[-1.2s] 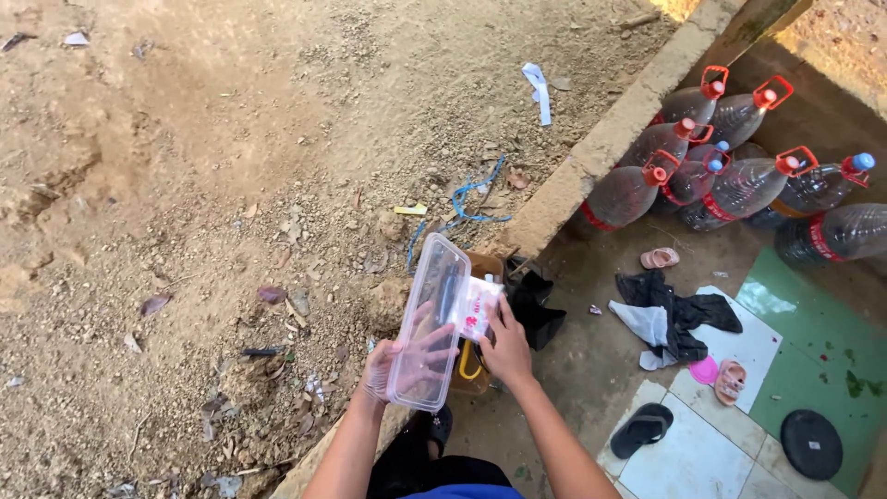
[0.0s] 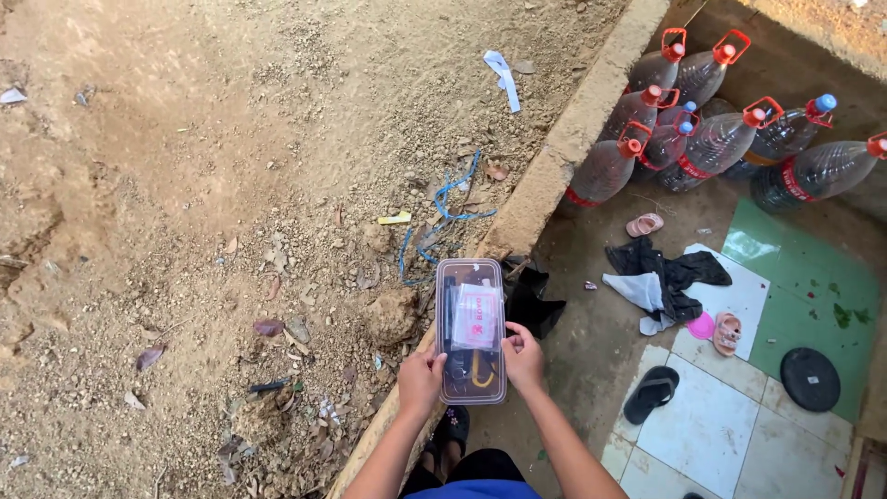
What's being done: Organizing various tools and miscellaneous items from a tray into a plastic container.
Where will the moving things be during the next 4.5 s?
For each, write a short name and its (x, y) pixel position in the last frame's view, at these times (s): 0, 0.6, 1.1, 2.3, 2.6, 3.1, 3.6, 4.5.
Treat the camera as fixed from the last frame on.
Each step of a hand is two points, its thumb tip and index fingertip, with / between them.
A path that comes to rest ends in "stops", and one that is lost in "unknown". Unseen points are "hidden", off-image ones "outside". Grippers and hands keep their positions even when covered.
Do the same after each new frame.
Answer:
clear plastic lid: (470, 331) (470, 332) (468, 331) (475, 320) (494, 358) (477, 332) (484, 316) (479, 307)
plastic container of tools: (470, 335) (470, 335) (470, 335) (477, 322) (494, 361) (477, 336) (484, 320) (478, 311)
white packet with pink print: (475, 317) (475, 317) (475, 317) (481, 304) (484, 341) (466, 324) (472, 307) (468, 299)
left hand: (444, 355)/(435, 344) (469, 324)/(449, 293) (471, 319)/(448, 289) (477, 327)/(451, 295) (459, 304)/(419, 270) (421, 308)/(426, 320) (424, 284)/(402, 284) (436, 288)/(401, 268)
right hand: (503, 338)/(506, 323) (480, 317)/(496, 289) (476, 316)/(494, 287) (496, 362)/(492, 355) (541, 380)/(529, 368) (540, 316)/(527, 318) (549, 316)/(545, 317) (528, 314)/(538, 321)

